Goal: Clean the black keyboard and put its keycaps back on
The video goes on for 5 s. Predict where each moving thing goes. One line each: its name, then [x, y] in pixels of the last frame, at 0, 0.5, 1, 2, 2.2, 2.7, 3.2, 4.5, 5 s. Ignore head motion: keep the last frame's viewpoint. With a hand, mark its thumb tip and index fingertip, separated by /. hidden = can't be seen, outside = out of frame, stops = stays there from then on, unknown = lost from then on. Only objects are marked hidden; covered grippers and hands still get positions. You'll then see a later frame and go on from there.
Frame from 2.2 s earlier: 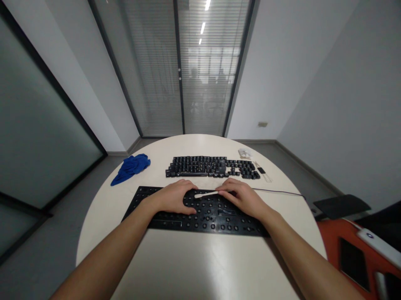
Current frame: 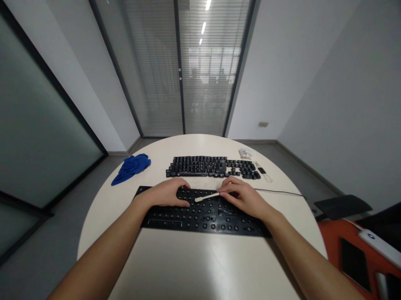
cream cleaning brush: [215, 195] [215, 198] [215, 200] [219, 198] [219, 198] [222, 202] [221, 206] [225, 213] [222, 206]
right hand: [222, 194]/[217, 195] [221, 196]/[218, 198] [221, 199]/[217, 199] [224, 196]/[222, 198] [225, 197]/[223, 198] [226, 199]/[226, 201] [224, 203]/[225, 204] [224, 206]/[228, 208] [222, 199]/[222, 200]

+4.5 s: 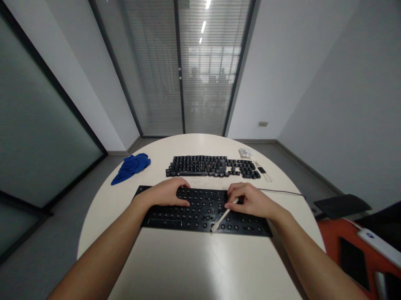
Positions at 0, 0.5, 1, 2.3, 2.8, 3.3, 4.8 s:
black keyboard base: [200, 210] [200, 210] [200, 210] [203, 209] [204, 209] [207, 207] [225, 207]
cream cleaning brush: [226, 212] [224, 206] [226, 193] [273, 170] [267, 171] [266, 172] [264, 173]
left hand: [189, 204]/[190, 190] [189, 205]/[190, 189] [188, 205]/[190, 189] [189, 204]/[191, 190] [193, 203]/[195, 189] [192, 192]/[192, 181] [159, 175]/[161, 172]
right hand: [225, 206]/[229, 208] [223, 199]/[223, 200] [228, 187]/[227, 189] [277, 175]/[275, 170] [271, 174]/[267, 171] [272, 173]/[270, 169] [222, 225]/[212, 191]

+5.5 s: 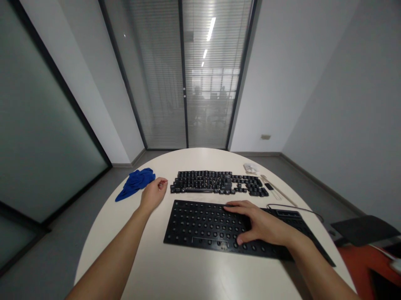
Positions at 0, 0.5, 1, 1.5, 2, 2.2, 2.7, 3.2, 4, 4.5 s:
black keycap: [172, 191] [172, 191] [172, 191] [172, 191] [185, 204] [193, 210] [200, 222] [203, 225] [168, 236] [168, 237]
left hand: [167, 183]/[167, 183] [168, 191]/[169, 187] [171, 195]/[172, 190] [172, 194]/[173, 191] [187, 207]/[189, 205] [195, 215]/[195, 211] [201, 226]/[198, 221] [174, 209]/[176, 203] stops
right hand: [239, 246]/[225, 209] [238, 245]/[225, 209] [237, 242]/[225, 208] [236, 242]/[225, 208] [219, 223]/[214, 208] [206, 223]/[204, 210] [203, 227]/[199, 222] [205, 229]/[200, 223] [170, 241]/[165, 236] [169, 243]/[167, 241]

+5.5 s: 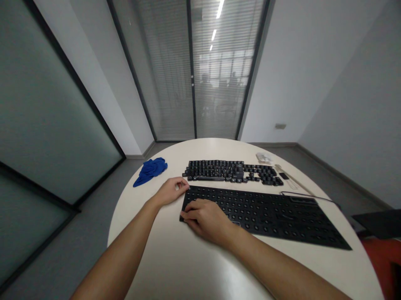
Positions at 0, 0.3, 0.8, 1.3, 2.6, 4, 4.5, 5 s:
black keycap: [190, 178] [190, 178] [190, 178] [190, 179] [200, 192] [191, 215] stops
left hand: [189, 186]/[189, 188] [189, 187]/[189, 188] [187, 180]/[188, 180] [190, 181]/[192, 178] [199, 194]/[197, 192] [194, 194]/[195, 190] stops
right hand: [184, 219]/[181, 220] [185, 220]/[183, 221] [194, 212]/[190, 207] [205, 203]/[202, 200] [205, 196]/[201, 192] [195, 220]/[190, 215] [194, 221]/[189, 216] [194, 222]/[190, 219]

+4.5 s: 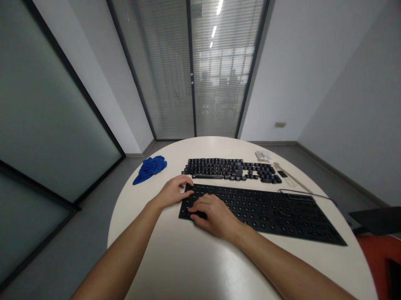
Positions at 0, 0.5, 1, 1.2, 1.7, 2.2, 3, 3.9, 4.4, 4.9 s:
black keycap: [194, 177] [194, 177] [194, 177] [194, 177] [194, 177] [193, 177] [191, 179] [194, 182] [204, 195] [204, 194]
left hand: [193, 191]/[194, 187] [193, 191]/[194, 187] [192, 191]/[194, 187] [193, 191]/[194, 187] [193, 191]/[194, 187] [192, 179]/[195, 181] [189, 177]/[193, 184] [193, 183]/[194, 179] [202, 196]/[202, 192] [201, 196]/[202, 193]
right hand: [192, 217]/[188, 212] [192, 218]/[189, 215] [191, 215]/[192, 219] [193, 218]/[194, 221] [196, 219]/[190, 203] [211, 195]/[208, 193] [214, 195]/[211, 194] [213, 193]/[211, 194] [207, 198]/[205, 193] [208, 196]/[203, 195]

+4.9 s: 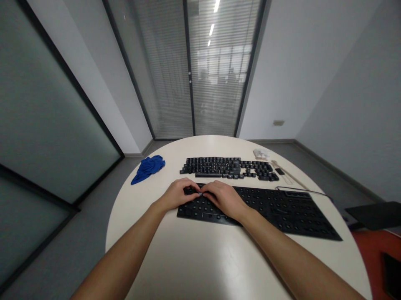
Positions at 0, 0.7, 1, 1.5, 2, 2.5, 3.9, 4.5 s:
black keycap: [201, 193] [198, 205] [197, 209] [195, 213] stops
right hand: [205, 195]/[200, 193] [198, 207]/[193, 205] [198, 213]/[194, 213] [198, 216]/[193, 211] [199, 216]/[195, 213] [199, 216]/[196, 213] stops

